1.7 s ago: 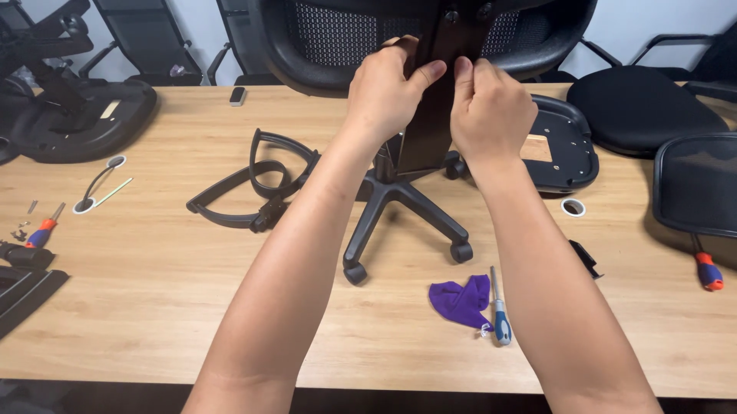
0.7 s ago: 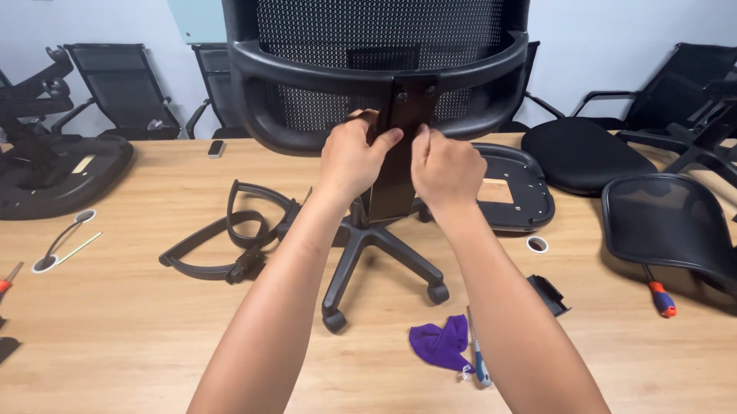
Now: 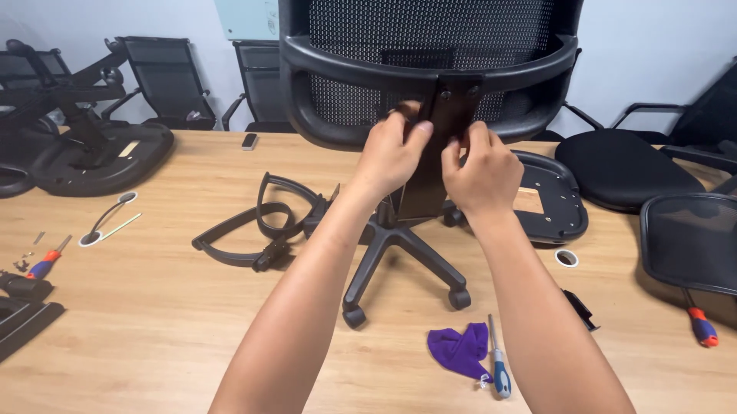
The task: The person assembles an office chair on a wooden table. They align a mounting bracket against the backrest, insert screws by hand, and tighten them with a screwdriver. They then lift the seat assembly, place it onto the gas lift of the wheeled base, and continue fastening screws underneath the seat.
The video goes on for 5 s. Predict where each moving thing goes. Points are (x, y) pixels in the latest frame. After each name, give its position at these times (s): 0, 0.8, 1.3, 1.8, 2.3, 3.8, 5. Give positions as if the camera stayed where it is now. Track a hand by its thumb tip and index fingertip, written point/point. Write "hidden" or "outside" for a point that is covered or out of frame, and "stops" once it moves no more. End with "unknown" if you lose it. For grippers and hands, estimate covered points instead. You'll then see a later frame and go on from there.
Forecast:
left hand: (430, 128)/(424, 117) (428, 134)/(428, 140) (424, 108)/(421, 93) (436, 110)/(426, 100) (434, 111)/(425, 101) (431, 117)/(427, 111) (430, 120)/(423, 114)
right hand: (454, 138)/(467, 142) (433, 151)/(439, 145) (429, 136)/(443, 137) (439, 142)/(440, 129) (431, 138)/(441, 139) (424, 142)/(440, 146) (425, 145)/(444, 153)

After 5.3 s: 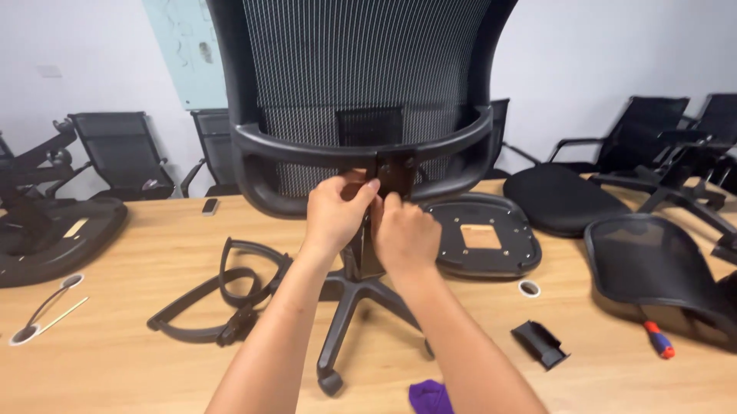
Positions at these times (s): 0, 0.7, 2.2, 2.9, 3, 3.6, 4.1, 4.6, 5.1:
blue and grey screwdriver: outside outside (450, 409) (476, 330) (475, 307) (463, 277) (450, 271) stops
left hand: (373, 181)/(369, 178) (372, 180)/(371, 171) outside (407, 326)/(412, 323) (414, 297)/(422, 293) (434, 228)/(439, 218) (425, 220)/(436, 211) (420, 214)/(429, 212) (424, 213)/(429, 220)
right hand: (377, 198)/(388, 215) (379, 193)/(393, 209) outside/(457, 406) (476, 340)/(485, 331) (474, 317)/(484, 309) (463, 292)/(481, 278) (465, 310)/(467, 287) (446, 290)/(481, 285) (464, 294)/(489, 292)

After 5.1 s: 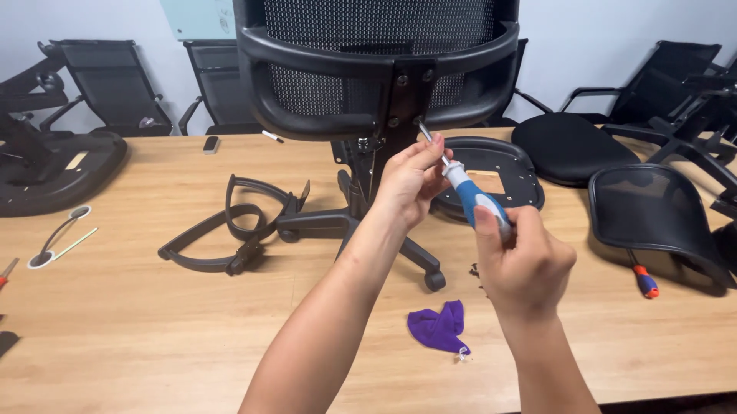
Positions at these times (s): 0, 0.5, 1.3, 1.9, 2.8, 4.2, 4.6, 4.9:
blue and grey screwdriver: (463, 185) (463, 186) (466, 188) (470, 189) (467, 201) (417, 210) (420, 205) (420, 204)
left hand: (437, 136)/(441, 145) (428, 134)/(446, 137) (431, 136)/(441, 143) (433, 141)/(449, 139) (433, 143)/(446, 143) (397, 142)/(416, 150) stops
right hand: (476, 214)/(501, 214) (469, 217)/(506, 220) (473, 217)/(505, 208) (476, 213)/(507, 209) (507, 196)/(487, 210) (425, 214)/(406, 224) (440, 204)/(407, 215) (444, 206)/(405, 214)

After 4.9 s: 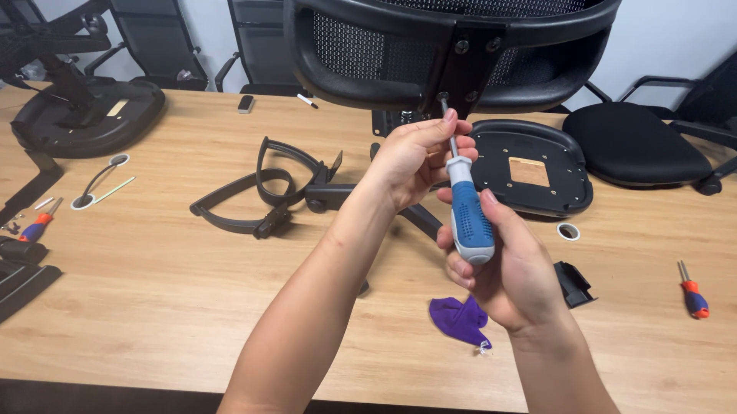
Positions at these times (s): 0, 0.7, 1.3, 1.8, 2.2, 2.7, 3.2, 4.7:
blue and grey screwdriver: (463, 187) (457, 191) (486, 182) (468, 190) (460, 200) (458, 197) (496, 173) (457, 163)
left hand: (450, 112)/(466, 130) (458, 116)/(453, 134) (448, 108)/(464, 119) (450, 117)/(455, 124) (455, 119)/(450, 131) (449, 110)/(457, 122) (487, 83)/(509, 86) (435, 84)/(462, 81)
right hand: (492, 193)/(445, 197) (468, 206)/(439, 206) (506, 186)/(447, 176) (491, 200)/(454, 192) (454, 209)/(440, 208) (467, 211)/(438, 201) (508, 190)/(479, 176) (494, 172)/(426, 160)

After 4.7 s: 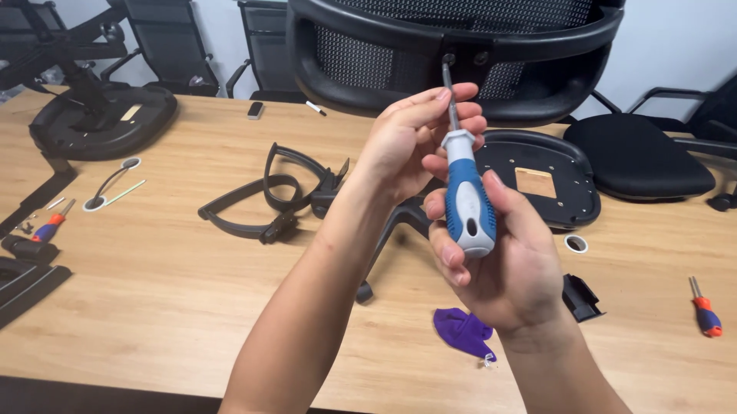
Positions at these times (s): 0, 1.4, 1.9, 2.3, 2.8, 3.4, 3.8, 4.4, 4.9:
blue and grey screwdriver: (463, 167) (452, 161) (446, 163) (451, 159) (459, 147) (447, 133) (451, 147) (444, 142) (462, 154)
left hand: (442, 90)/(468, 88) (447, 87)/(458, 96) (445, 83)/(471, 85) (444, 88)/(452, 90) (432, 76)/(458, 93) (437, 73)/(456, 83) (448, 70)/(450, 95) (441, 58)/(454, 87) (442, 70)/(451, 91)
right hand: (498, 175)/(433, 163) (489, 170)/(444, 175) (476, 181)/(419, 171) (470, 174)/(436, 174) (477, 159)/(432, 156) (479, 165)/(426, 153) (463, 159)/(425, 169) (474, 163)/(423, 153) (481, 161)/(430, 159)

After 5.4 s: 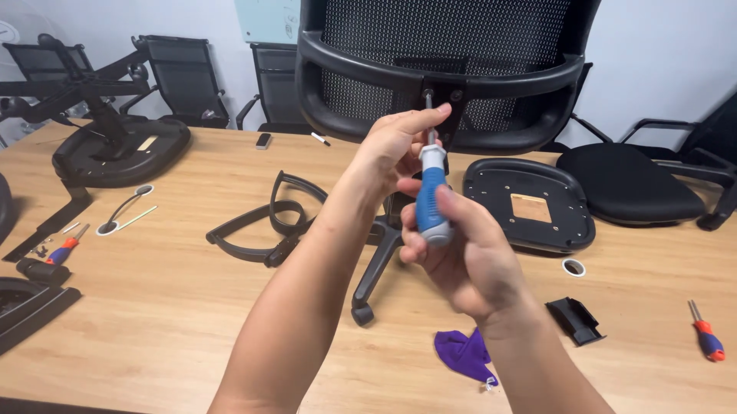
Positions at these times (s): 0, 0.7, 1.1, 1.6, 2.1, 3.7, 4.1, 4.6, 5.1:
blue and grey screwdriver: (433, 171) (457, 185) (465, 187) (468, 192) (454, 191) (312, 182) (331, 204) (326, 251) (332, 241)
left hand: (443, 110)/(434, 124) (417, 109)/(425, 116) (428, 114)/(417, 107) (441, 117)/(428, 104) (434, 127)/(426, 106) (303, 149)/(312, 152) (322, 174)/(329, 177) (311, 235)/(318, 241) (316, 223)/(323, 227)
right hand: (444, 191)/(406, 192) (477, 183)/(445, 188) (470, 190)/(441, 184) (466, 195)/(438, 192) (467, 183)/(430, 181) (416, 116)/(434, 124) (402, 113)/(462, 92) (401, 115)/(481, 98) (400, 118)/(480, 101)

